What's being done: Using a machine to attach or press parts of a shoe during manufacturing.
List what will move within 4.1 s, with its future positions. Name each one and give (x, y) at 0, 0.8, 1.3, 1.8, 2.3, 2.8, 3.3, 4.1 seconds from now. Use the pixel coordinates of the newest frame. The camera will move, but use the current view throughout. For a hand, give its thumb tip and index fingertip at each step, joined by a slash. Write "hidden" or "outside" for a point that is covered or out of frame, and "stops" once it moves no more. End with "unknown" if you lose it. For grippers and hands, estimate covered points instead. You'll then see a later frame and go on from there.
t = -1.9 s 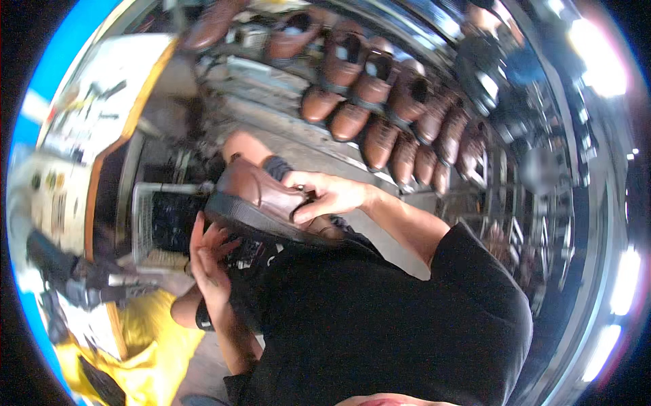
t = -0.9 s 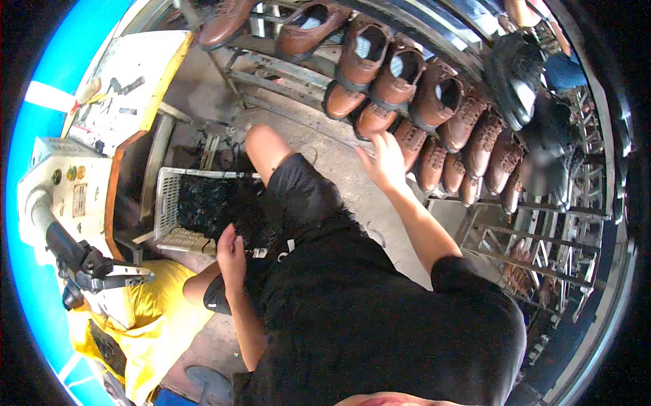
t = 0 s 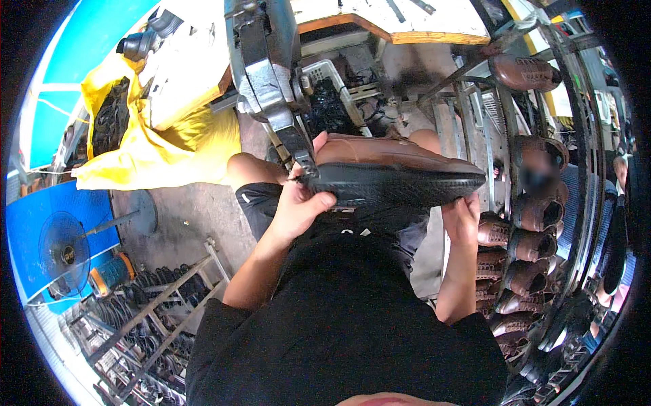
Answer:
brown leather shoe with black sole: (395, 171) (367, 143) (300, 145) (292, 149) (328, 155) (356, 151) (383, 132) (416, 147)
left hand: (331, 198)/(323, 139) (293, 203)/(262, 143) (244, 192)/(225, 151) (266, 187)/(233, 141) (327, 187)/(319, 150) (331, 194)/(320, 144) (311, 184)/(292, 145) (341, 190)/(328, 140)
right hand: (466, 199)/(461, 170) (452, 160)/(464, 110) (380, 171)/(395, 112) (357, 175)/(358, 125) (346, 186)/(348, 131) (391, 176)/(392, 126) (457, 166)/(478, 91) (482, 182)/(504, 124)

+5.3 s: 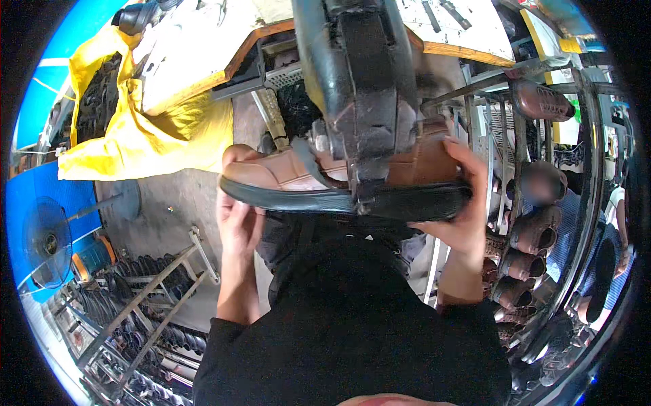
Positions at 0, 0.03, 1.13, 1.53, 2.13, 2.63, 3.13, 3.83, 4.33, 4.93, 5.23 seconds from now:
brown leather shoe with black sole: (341, 178) (335, 179) (365, 173) (383, 182) (398, 173) (392, 182) (426, 170) (453, 175) (442, 171) (441, 166) (442, 173)
left hand: (243, 199)/(233, 160) (235, 201)/(224, 162) (354, 224)/(325, 155) (355, 224)/(323, 155) (357, 220)/(308, 155) (376, 212)/(365, 151) (312, 180)/(305, 149) (348, 204)/(333, 148) (318, 186)/(306, 159) (347, 199)/(324, 149) (336, 194)/(309, 144)
right hand: (407, 224)/(448, 145) (400, 223)/(439, 145) (359, 212)/(377, 152) (425, 214)/(426, 164) (469, 205)/(461, 161) (407, 212)/(427, 148) (426, 206)/(472, 149) (507, 218)/(534, 153) (539, 153)/(519, 123) (526, 168)/(512, 127) (544, 148)/(517, 130)

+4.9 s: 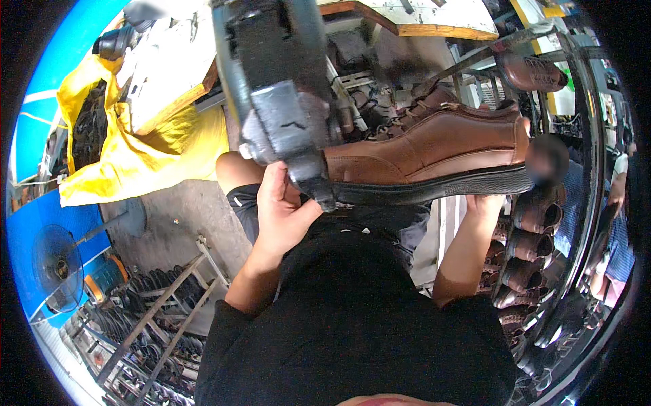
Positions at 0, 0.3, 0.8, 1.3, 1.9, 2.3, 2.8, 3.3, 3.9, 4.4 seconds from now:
brown leather shoe with black sole: (427, 152) (433, 157) (424, 145) (406, 176) (490, 182) (489, 170) stops
brown leather shoe with black sole: (487, 226) (487, 226) (487, 226) (487, 226) (487, 226) (491, 224) (428, 188) (418, 171) (412, 159) (316, 160)
left hand: (333, 195)/(305, 147) (322, 191)/(290, 144) (297, 185)/(273, 158) (364, 237)/(383, 220) (359, 219)/(375, 198) (371, 220)/(383, 202) (345, 198)/(342, 147) (317, 193)/(315, 177) (271, 186)/(264, 171) (204, 191)/(202, 184)
right hand: (520, 146)/(502, 104) (538, 123)/(508, 107) (511, 119)/(486, 91) (429, 173)/(411, 151) (492, 187)/(495, 191) (474, 230)/(493, 223) (494, 230)/(500, 198) (490, 205)/(491, 166) (497, 194)/(501, 124) (393, 182)/(404, 119)

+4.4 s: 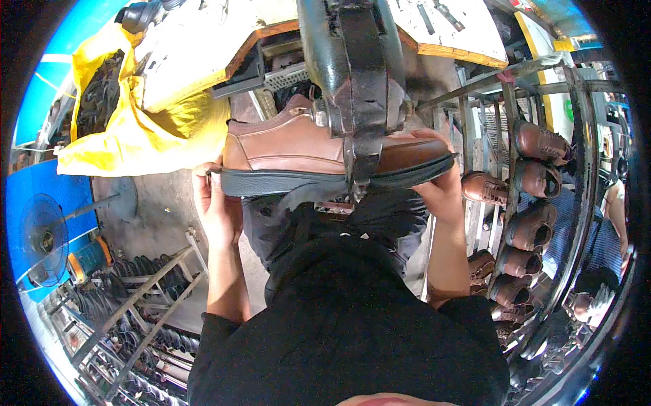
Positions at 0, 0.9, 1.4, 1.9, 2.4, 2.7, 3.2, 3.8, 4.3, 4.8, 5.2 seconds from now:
brown leather shoe with black sole: (331, 157) (356, 174) (385, 161) (427, 163) (354, 168) (321, 175) (357, 173) (350, 176) (374, 169) (377, 174) (393, 175)
left hand: (211, 176)/(210, 168) (356, 203)/(351, 158) (353, 209)/(333, 147) (312, 197)/(302, 147) (240, 193)/(227, 158) (227, 196)/(192, 158) (347, 212)/(320, 149) (333, 216)/(303, 153) (356, 218)/(325, 140) (352, 223)/(325, 146) (336, 214)/(312, 156)
right hand: (402, 185)/(418, 128) (364, 202)/(373, 148) (413, 183)/(425, 139) (479, 209)/(502, 139) (411, 212)/(425, 150) (369, 214)/(376, 148) (358, 220)/(375, 140) (359, 215)/(368, 158) (390, 207)/(401, 153) (395, 208)/(407, 159) (434, 215)/(430, 162)

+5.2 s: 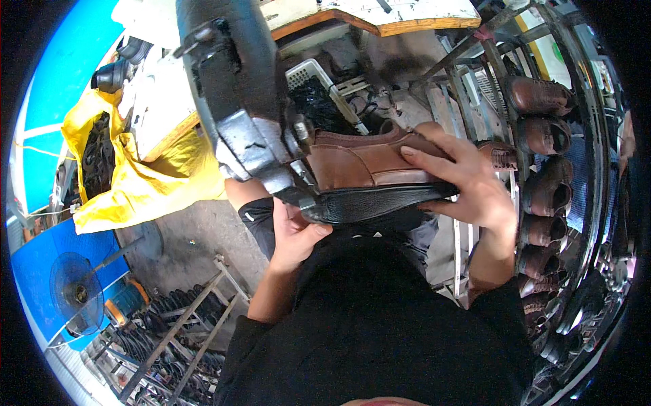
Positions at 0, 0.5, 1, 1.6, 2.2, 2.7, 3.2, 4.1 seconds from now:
brown leather shoe with black sole: (376, 175) (387, 177) (491, 229) (497, 187) stops
brown leather shoe with black sole: (500, 242) (500, 242) (500, 242) (483, 249) (410, 217) (416, 180) (395, 165) (321, 182)
left hand: (329, 226)/(296, 174) (321, 210)/(299, 165) (330, 194)/(327, 172) (349, 213)/(351, 191) (352, 222)/(342, 167) (358, 233)/(315, 171) (314, 221)/(268, 170) (345, 230)/(295, 162)
right hand: (433, 204)/(411, 152) (440, 216)/(419, 159) (482, 231)/(503, 223) (497, 231)/(500, 235) (474, 195)/(431, 174) (495, 198)/(485, 153) (479, 183)/(476, 109) (357, 201)/(344, 145)

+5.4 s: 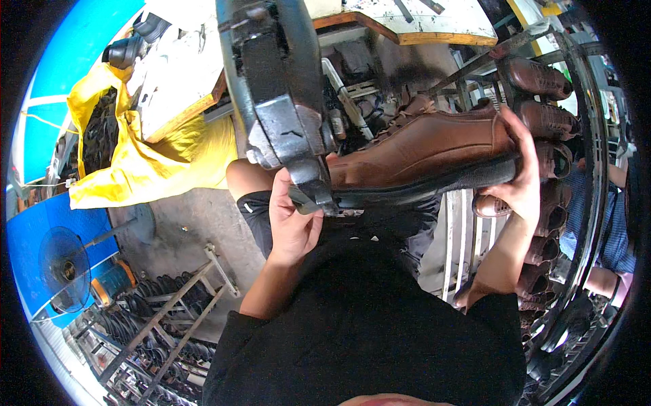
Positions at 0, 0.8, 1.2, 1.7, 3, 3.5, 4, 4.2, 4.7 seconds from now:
brown leather shoe with black sole: (417, 157) (300, 184) (338, 184) (353, 176) (386, 174) (395, 168) (390, 188) (436, 231) (492, 230)
left hand: (317, 201)/(304, 161) (214, 217)/(187, 192) (334, 222)/(321, 152) (344, 225)/(306, 158) (357, 214)/(319, 153) (339, 211)/(305, 164) (315, 172)/(331, 151) (337, 177)/(348, 169) (348, 197)/(353, 187)
right hand: (480, 192)/(506, 113) (365, 223)/(370, 147) (360, 217)/(350, 151) (359, 215)/(374, 152) (445, 197)/(444, 164) (472, 190)/(463, 155) (438, 239)/(438, 195) (440, 273)/(460, 253) (482, 230)/(493, 230)

